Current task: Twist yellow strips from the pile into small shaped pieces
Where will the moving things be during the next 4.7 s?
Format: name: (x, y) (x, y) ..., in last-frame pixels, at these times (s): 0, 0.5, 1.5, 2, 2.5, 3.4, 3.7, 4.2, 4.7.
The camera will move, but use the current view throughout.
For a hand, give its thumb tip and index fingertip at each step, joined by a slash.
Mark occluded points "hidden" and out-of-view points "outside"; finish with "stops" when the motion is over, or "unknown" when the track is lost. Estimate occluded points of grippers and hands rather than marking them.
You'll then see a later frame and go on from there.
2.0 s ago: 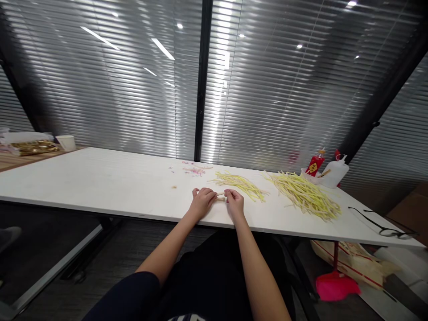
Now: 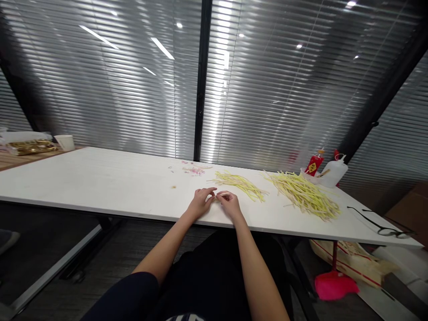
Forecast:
pale twisted strip piece: (216, 196) (215, 198) (216, 198) (217, 199) (220, 203) (55, 163) stops
left hand: (213, 197)/(217, 190) (214, 196)/(214, 186) (215, 196)/(216, 197) (214, 204)/(215, 194) (221, 202)/(218, 203) (125, 181)/(112, 170) (199, 176)/(198, 163) (238, 187)/(239, 184) (236, 187)/(236, 187)
right hand: (218, 195)/(218, 196) (217, 196)/(216, 197) (220, 192)/(221, 191) (230, 190)/(230, 189) (232, 191)/(232, 190) (231, 192)/(230, 191) (232, 192)/(232, 190) stops

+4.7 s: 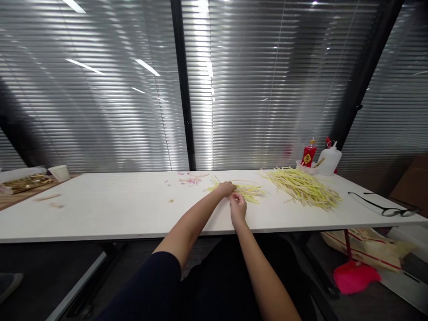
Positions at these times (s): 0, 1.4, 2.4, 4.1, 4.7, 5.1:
left hand: (234, 190)/(235, 191) (232, 188)/(235, 185) (236, 181)/(231, 170) (234, 191)/(235, 191) (232, 189)/(230, 191) (225, 185)/(228, 186)
right hand: (232, 196)/(232, 194) (231, 196)/(231, 195) (231, 196)/(230, 195) (243, 187)/(244, 191) (258, 185)/(257, 187) (250, 186)/(254, 185)

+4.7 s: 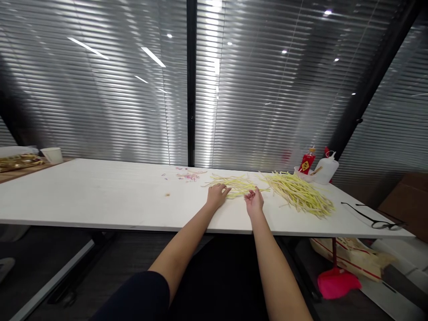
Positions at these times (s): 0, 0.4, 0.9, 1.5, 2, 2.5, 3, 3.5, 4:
thin yellow strip: (237, 193) (233, 193) (236, 193) (234, 192) (230, 194) (228, 196) (228, 195) (227, 196) (227, 192)
right hand: (256, 187)/(255, 189) (249, 187)/(251, 187) (261, 188)/(258, 189) (262, 187)/(259, 187) (234, 190)/(233, 192) (230, 195)/(228, 199) (230, 196)/(228, 199) (229, 196)/(227, 199) (229, 197)/(229, 192)

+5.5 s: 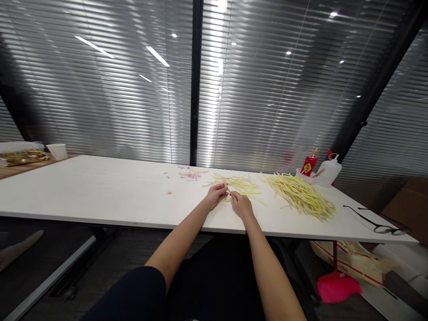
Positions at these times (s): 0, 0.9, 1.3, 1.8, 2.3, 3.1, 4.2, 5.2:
left hand: (228, 188)/(228, 186) (220, 182)/(218, 183) (219, 181)/(217, 182) (220, 182)/(218, 182) (222, 183)/(221, 184) (231, 192)/(230, 192) (231, 191)/(230, 192) (227, 187)/(227, 190)

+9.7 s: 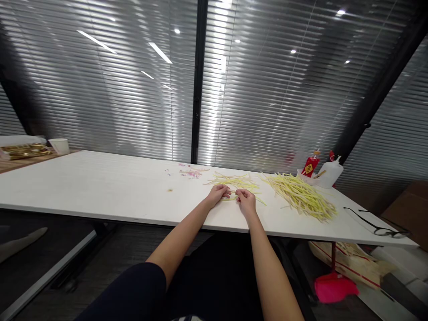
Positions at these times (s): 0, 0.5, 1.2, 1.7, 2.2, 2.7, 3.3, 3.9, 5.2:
thin yellow strip: (233, 194) (233, 195) (233, 196) (233, 196) (233, 196) (234, 197) (233, 203) stops
left hand: (229, 186)/(230, 189) (230, 188)/(228, 190) (231, 190)/(229, 192) (231, 190)/(229, 191) (231, 190)/(230, 191) (232, 192)/(230, 191) (231, 194)/(231, 193) (227, 198)/(231, 196) (213, 189)/(214, 188)
right hand: (237, 190)/(237, 191) (237, 190)/(236, 192) (236, 191)/(236, 193) (237, 190)/(237, 193) (237, 190)/(237, 193) (239, 189)/(240, 191) (239, 189)/(240, 189) (250, 191)/(249, 189) (247, 194)/(247, 191)

